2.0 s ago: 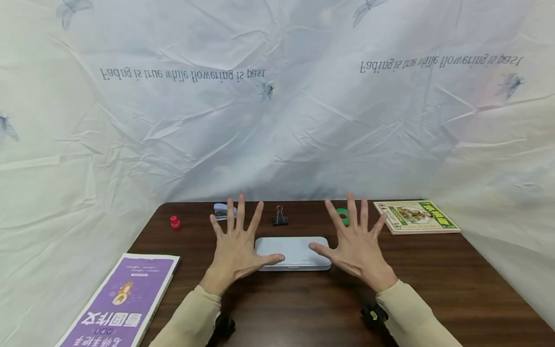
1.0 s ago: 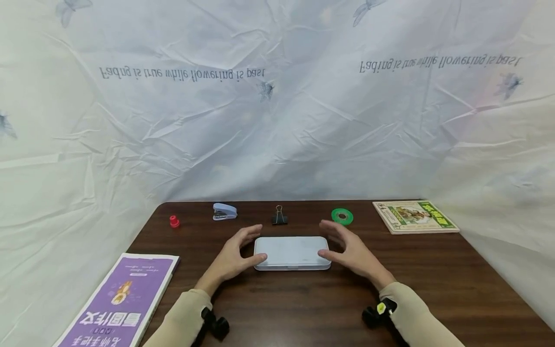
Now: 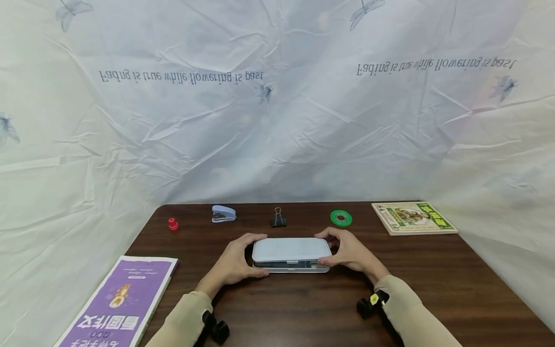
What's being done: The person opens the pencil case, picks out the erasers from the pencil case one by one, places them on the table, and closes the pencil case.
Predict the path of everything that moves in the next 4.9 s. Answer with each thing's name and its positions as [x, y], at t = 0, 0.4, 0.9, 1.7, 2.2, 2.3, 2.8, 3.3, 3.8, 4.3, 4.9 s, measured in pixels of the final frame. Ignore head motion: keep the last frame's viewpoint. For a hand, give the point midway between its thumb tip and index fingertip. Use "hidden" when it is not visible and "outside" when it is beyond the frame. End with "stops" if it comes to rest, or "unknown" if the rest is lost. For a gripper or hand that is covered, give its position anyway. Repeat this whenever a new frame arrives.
dusty pink eraser: hidden [317, 250] [317, 250] [317, 250] [316, 249] [316, 249] [315, 248] [343, 225] [378, 236] [381, 246] [383, 246]
right hand: [319, 253] [319, 241] [326, 231] [331, 221] [312, 247] [312, 250] [313, 248] [345, 229] [380, 239] [382, 251] [369, 229]

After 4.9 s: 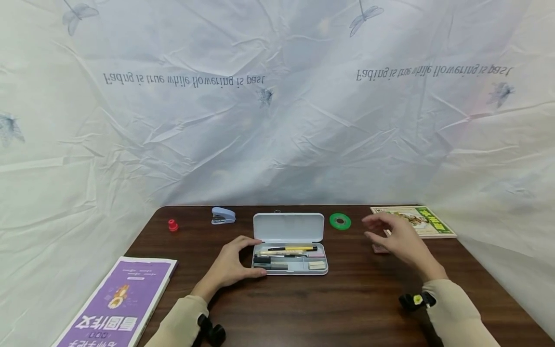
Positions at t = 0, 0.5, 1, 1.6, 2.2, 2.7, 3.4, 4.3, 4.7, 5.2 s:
light pink eraser: [317, 254] [317, 254] [317, 254] [315, 254] [318, 242] [344, 223] [382, 253] [387, 264] stops
right hand: [368, 232] [334, 216] [316, 245] [313, 258] [317, 245] [349, 227] [384, 255] [387, 271] [385, 269] [373, 234]

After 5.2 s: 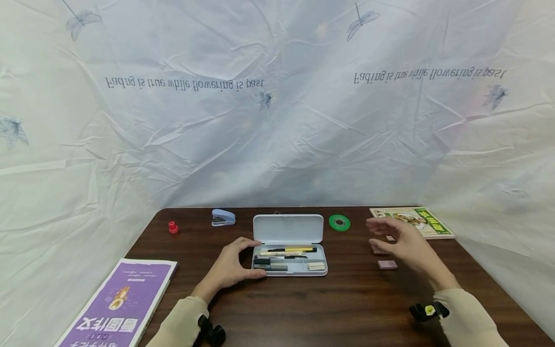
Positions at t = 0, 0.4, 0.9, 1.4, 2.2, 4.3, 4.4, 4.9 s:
white eraser: [317, 264] [317, 264] [317, 264] [314, 264] [315, 258] [350, 249] stops
right hand: [371, 235] [348, 228] [318, 254] [311, 270] [317, 262] [337, 232] [334, 233] [318, 264]

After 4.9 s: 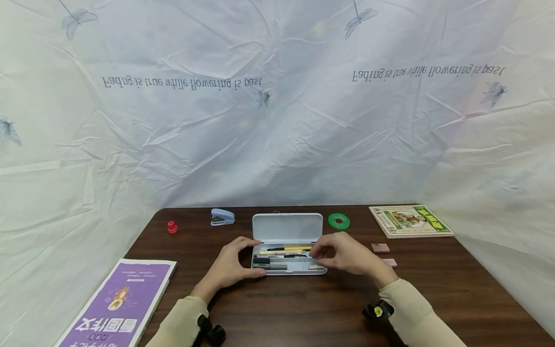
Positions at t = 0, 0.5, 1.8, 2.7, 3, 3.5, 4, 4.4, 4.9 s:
white eraser: [316, 266] [314, 266] [352, 250] [354, 262] stops
right hand: [317, 262] [314, 270] [355, 253] [349, 257] [336, 243] [302, 237] [280, 255] [275, 264] [277, 263]

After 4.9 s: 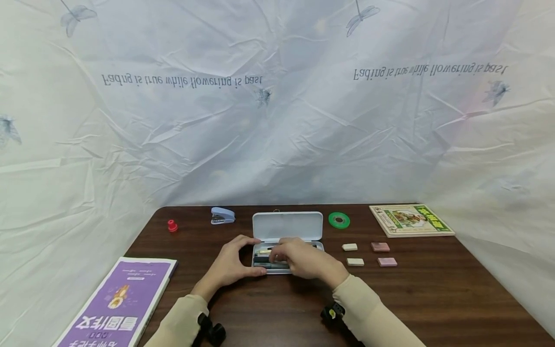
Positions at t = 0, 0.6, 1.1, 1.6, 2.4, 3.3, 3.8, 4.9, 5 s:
pale gray-green eraser: [279, 261] [283, 254] [317, 237] [374, 247] [390, 279] stops
right hand: [277, 262] [282, 256] [318, 239] [377, 252] [393, 285] [394, 285] [370, 243] [281, 261] [280, 264]

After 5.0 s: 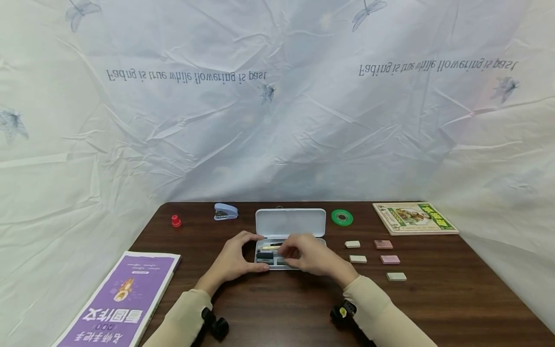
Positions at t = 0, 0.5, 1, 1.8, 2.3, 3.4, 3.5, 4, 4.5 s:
dark gray eraser: [284, 262] [285, 260] [319, 228] [393, 261] [401, 291] [408, 298] stops
right hand: [283, 261] [285, 259] [322, 230] [399, 266] [408, 296] [401, 269] [392, 259] [340, 225] [296, 218]

